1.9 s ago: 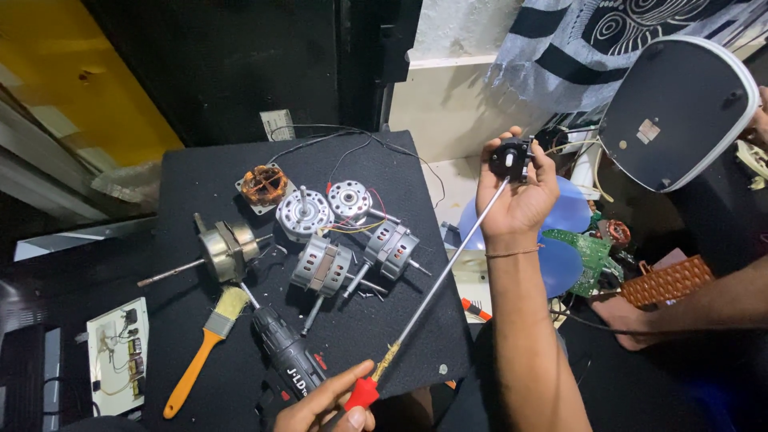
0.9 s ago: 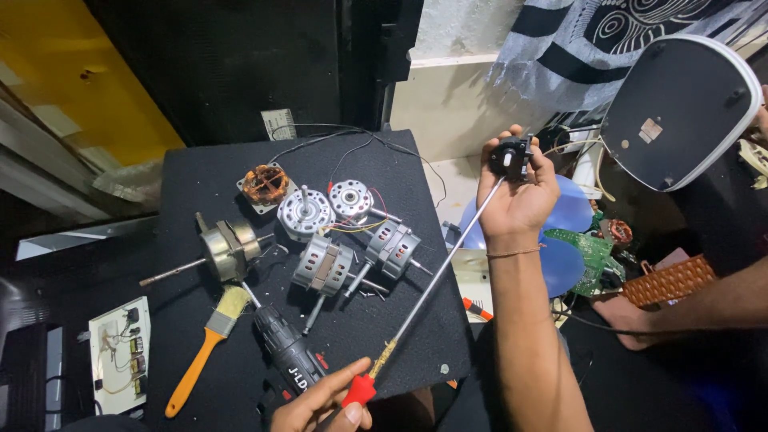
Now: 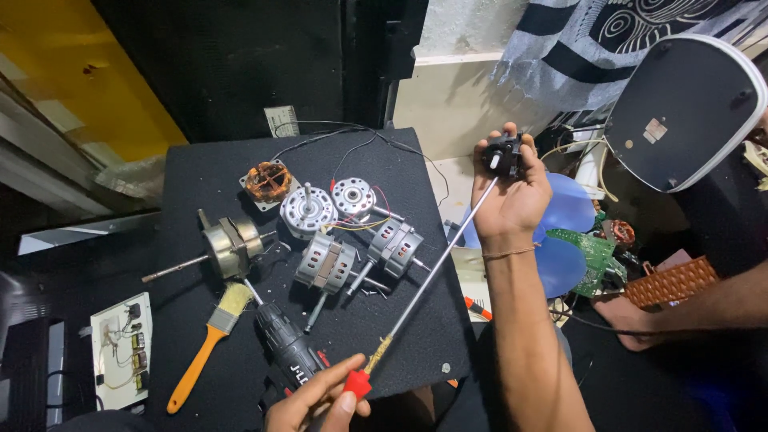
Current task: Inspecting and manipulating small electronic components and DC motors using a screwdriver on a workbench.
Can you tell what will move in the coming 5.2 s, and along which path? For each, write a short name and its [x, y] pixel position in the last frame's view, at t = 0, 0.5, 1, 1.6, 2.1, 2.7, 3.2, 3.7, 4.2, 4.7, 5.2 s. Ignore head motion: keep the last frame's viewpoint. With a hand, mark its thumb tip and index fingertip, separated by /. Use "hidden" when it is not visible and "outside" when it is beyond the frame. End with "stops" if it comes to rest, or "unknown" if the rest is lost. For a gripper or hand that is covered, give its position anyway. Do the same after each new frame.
long screwdriver with red and black handle: [406, 314] [406, 310] [406, 308] [403, 308] [403, 310] [399, 310] [401, 311] [393, 326] [380, 333] [365, 328] [368, 330]
small black plastic fan gearbox: [503, 157] [507, 152] [507, 150] [510, 151] [507, 155] [503, 157] [504, 156] [484, 163] [472, 168] [460, 172] [459, 170]
left hand: [351, 392]/[362, 356] [328, 402]/[358, 357] [333, 394]/[355, 356] [344, 399]/[345, 360] [324, 382]/[363, 366] [345, 381]/[352, 351] [335, 402]/[351, 362] [330, 415]/[358, 385] [320, 424]/[333, 376] [310, 424]/[311, 382] [308, 413]/[314, 376]
right hand: [522, 150]/[525, 141] [538, 150]/[531, 139] [543, 147]/[533, 137] [550, 148]/[535, 138] [541, 148]/[532, 141] [530, 146]/[524, 140] [531, 148]/[527, 142] [511, 153]/[507, 148] [497, 158]/[493, 153] [480, 165]/[478, 153] [479, 163]/[481, 156]

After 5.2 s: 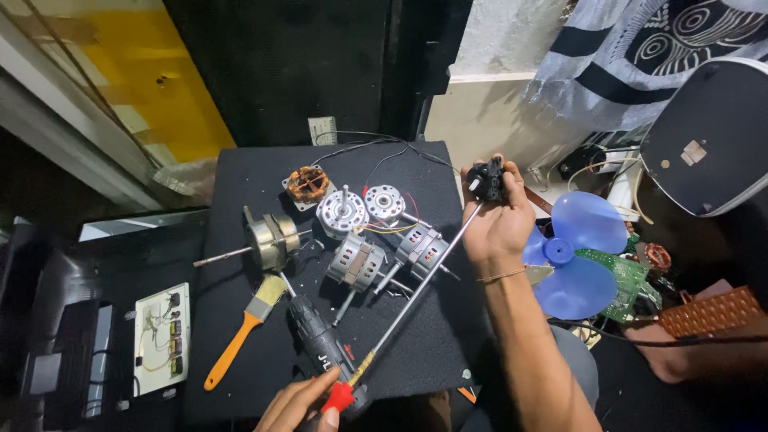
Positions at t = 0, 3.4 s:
long screwdriver with red and black handle: [391, 330] [420, 324]
small black plastic fan gearbox: [487, 181] [528, 172]
left hand: [331, 403]/[337, 369] [369, 392]/[376, 354]
right hand: [507, 175]/[509, 168] [548, 169]/[540, 152]

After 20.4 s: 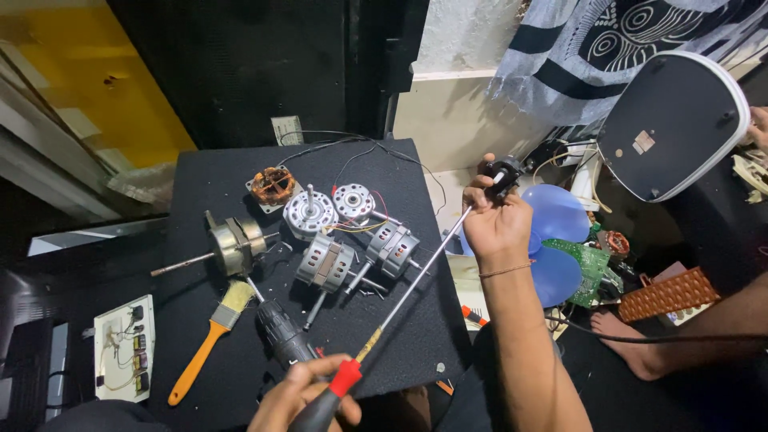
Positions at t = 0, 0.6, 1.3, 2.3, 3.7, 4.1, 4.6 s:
left hand: [303, 371]/[345, 357] [334, 397]/[339, 347] [319, 397]/[340, 358] [329, 390]/[338, 349] [330, 394]/[343, 353] [336, 398]/[349, 359] [321, 390]/[333, 350]
right hand: [497, 183]/[500, 164] [503, 176]/[499, 163] [504, 177]/[502, 164] [511, 173]/[501, 162] [519, 171]/[501, 162] [512, 170]/[499, 164] [499, 177]/[487, 170]

